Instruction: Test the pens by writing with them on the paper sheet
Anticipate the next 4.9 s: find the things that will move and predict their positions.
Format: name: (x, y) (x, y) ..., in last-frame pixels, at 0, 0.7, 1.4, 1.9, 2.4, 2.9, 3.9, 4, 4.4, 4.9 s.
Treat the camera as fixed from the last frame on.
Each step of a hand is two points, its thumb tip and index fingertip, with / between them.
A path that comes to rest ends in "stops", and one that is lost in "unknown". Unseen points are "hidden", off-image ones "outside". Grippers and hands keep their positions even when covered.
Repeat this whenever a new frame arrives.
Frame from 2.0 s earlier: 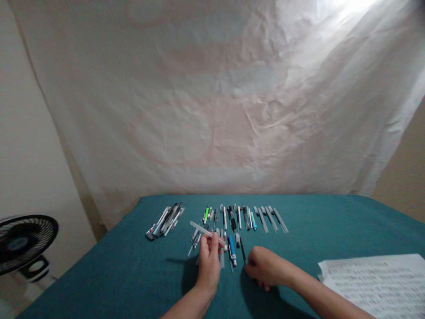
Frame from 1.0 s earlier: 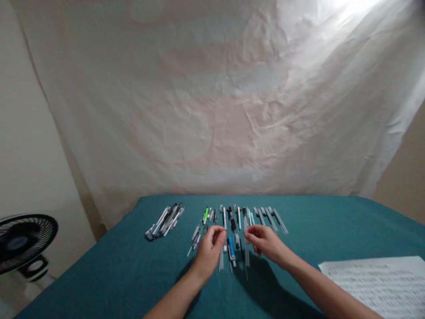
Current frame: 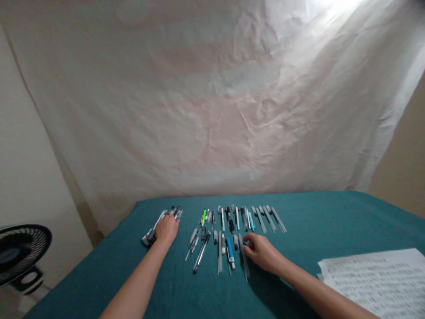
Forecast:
clear pen with black ink: (170, 221) (241, 241) (243, 247) (244, 248) (244, 249) (243, 249) (244, 250) (243, 249) (245, 252) (246, 255)
translucent pen grip section: hidden (246, 232) (247, 237) (248, 237) (246, 238) (246, 237) (247, 236) (247, 235) (249, 238) (258, 221)
left hand: (180, 220)/(176, 220) (242, 243)/(241, 251) (244, 249)/(249, 262) (243, 248)/(252, 261) (241, 247)/(250, 259) (242, 249)/(251, 260) (243, 248)/(252, 260) (243, 248)/(251, 259) (244, 249)/(253, 261) (246, 253)/(255, 265)
right hand: (245, 246)/(243, 244) (251, 218)/(250, 229) (250, 222)/(248, 232) (250, 221)/(248, 231) (248, 225)/(253, 234) (248, 225)/(254, 235) (249, 224)/(248, 229) (250, 224)/(245, 225) (249, 224)/(251, 232) (261, 210)/(255, 210)

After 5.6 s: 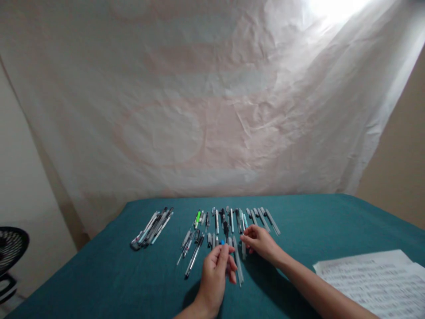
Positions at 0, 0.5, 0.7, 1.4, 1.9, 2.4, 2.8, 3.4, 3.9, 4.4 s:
clear pen with black ink: (226, 257) (230, 258) (233, 257) (240, 263) (236, 265) (235, 265) (240, 266) (236, 265) (241, 256) (242, 258)
black ink refill: (236, 247) (231, 244) (234, 244) (240, 250) (237, 250) (236, 250) (241, 252) (248, 262) stops
left hand: (227, 246)/(234, 251) (230, 248)/(237, 254) (233, 251)/(240, 259) (235, 251)/(237, 255) (238, 256)/(236, 257) (237, 254)/(235, 257) (235, 252)/(236, 255) (231, 247)/(235, 250) (219, 236)/(220, 234) (167, 223)/(155, 220)
right hand: (240, 237)/(244, 236) (244, 226)/(241, 232) (240, 228)/(235, 229) (243, 233)/(242, 235) (244, 236)/(243, 237) (243, 236)/(242, 240) (241, 235)/(241, 242) (240, 244)/(241, 249) (246, 257)/(243, 247) (254, 264)/(249, 257)

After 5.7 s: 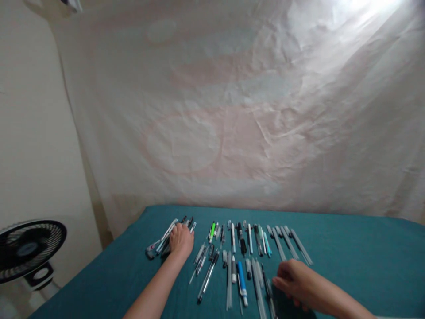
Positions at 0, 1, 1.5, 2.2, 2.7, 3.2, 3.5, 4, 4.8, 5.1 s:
white pen: (179, 238) (269, 306) (270, 315) (262, 296) (263, 296) (264, 296) (269, 303) (276, 298) (287, 296) (287, 287)
left hand: (192, 231)/(188, 230) (277, 265)/(284, 279) (278, 272)/(284, 287) (262, 261)/(265, 258) (262, 264)/(265, 259) (262, 265)/(264, 261) (267, 266)/(273, 266) (281, 275)/(284, 285) (287, 283)/(299, 310) (289, 285)/(301, 317)
right hand: (277, 278)/(281, 288) (275, 260)/(266, 266) (277, 263)/(273, 280) (277, 261)/(276, 262) (277, 270)/(269, 262) (279, 271)/(272, 271) (278, 265)/(273, 259) (275, 256)/(280, 271) (282, 257)/(285, 269) (286, 250)/(274, 260)

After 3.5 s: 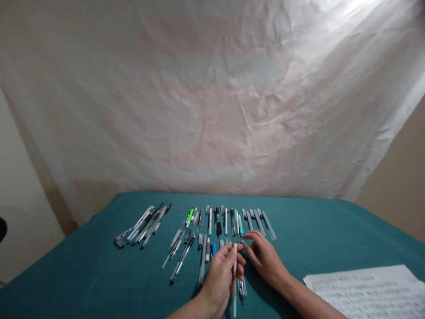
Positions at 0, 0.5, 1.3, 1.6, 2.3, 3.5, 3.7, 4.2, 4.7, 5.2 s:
white pen: (234, 280) (241, 276) (250, 273) (251, 266) (247, 282) (241, 289) (242, 288) (237, 288) (237, 287) (247, 300)
left hand: (236, 248)/(241, 248) (247, 255)/(249, 263) (252, 262)/(260, 282) (253, 263)/(260, 288) (256, 273)/(252, 277) (241, 277)/(250, 289) (242, 279)/(251, 291) (237, 276)/(245, 284) (238, 277)/(246, 284) (251, 288)/(255, 300)
right hand: (246, 246)/(243, 241) (244, 239)/(247, 252) (250, 239)/(251, 249) (253, 233)/(243, 242) (250, 237)/(249, 249) (248, 250)/(242, 255) (253, 241)/(248, 243) (248, 259)/(248, 262) (249, 248)/(251, 258) (264, 230)/(260, 235)

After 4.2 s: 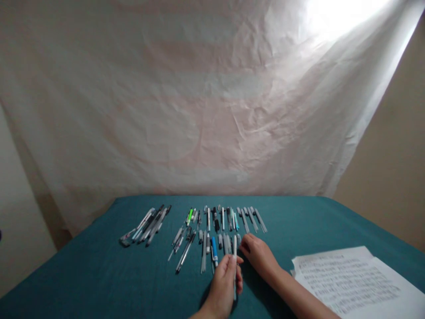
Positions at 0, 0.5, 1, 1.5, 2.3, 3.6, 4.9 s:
white pen: (234, 266) (235, 265) (243, 274) (241, 271) (241, 256) (249, 259) (248, 251)
black ink refill: hidden hidden (250, 234) (254, 259) (252, 264) hidden hidden
clear gray pen: hidden hidden hidden hidden hidden (157, 225) (222, 230)
left hand: (234, 256)/(241, 263) (235, 256)/(242, 263) (245, 263)/(249, 273) (242, 259)/(247, 270) (235, 255)/(245, 263) (166, 229)/(167, 219) (221, 229)/(225, 230)
right hand: (243, 246)/(243, 248) (244, 236)/(245, 245) (255, 218)/(252, 223) (246, 230)/(246, 237) (243, 232)/(239, 239) (248, 248)/(253, 259) (248, 227)/(246, 237)

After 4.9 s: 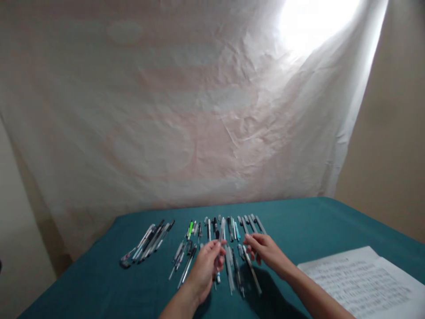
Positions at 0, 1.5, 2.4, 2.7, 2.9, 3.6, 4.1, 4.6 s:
clear gray pen: (220, 243) (251, 283) (252, 283) (253, 283) (255, 293) (254, 302) stops
clear pen cap with clip: hidden (251, 262) (251, 263) (252, 261) (257, 250) (251, 249) stops
left hand: (219, 242)/(224, 242) (252, 265)/(260, 270) (252, 264)/(261, 274) (252, 265)/(261, 278) (251, 268)/(259, 279) (251, 272)/(259, 278) stops
right hand: (246, 237)/(246, 248) (252, 261)/(255, 276) (252, 260)/(255, 276) (252, 258)/(254, 273) (260, 247)/(255, 253) (251, 249)/(254, 251) (251, 246)/(256, 253) (252, 247)/(255, 254)

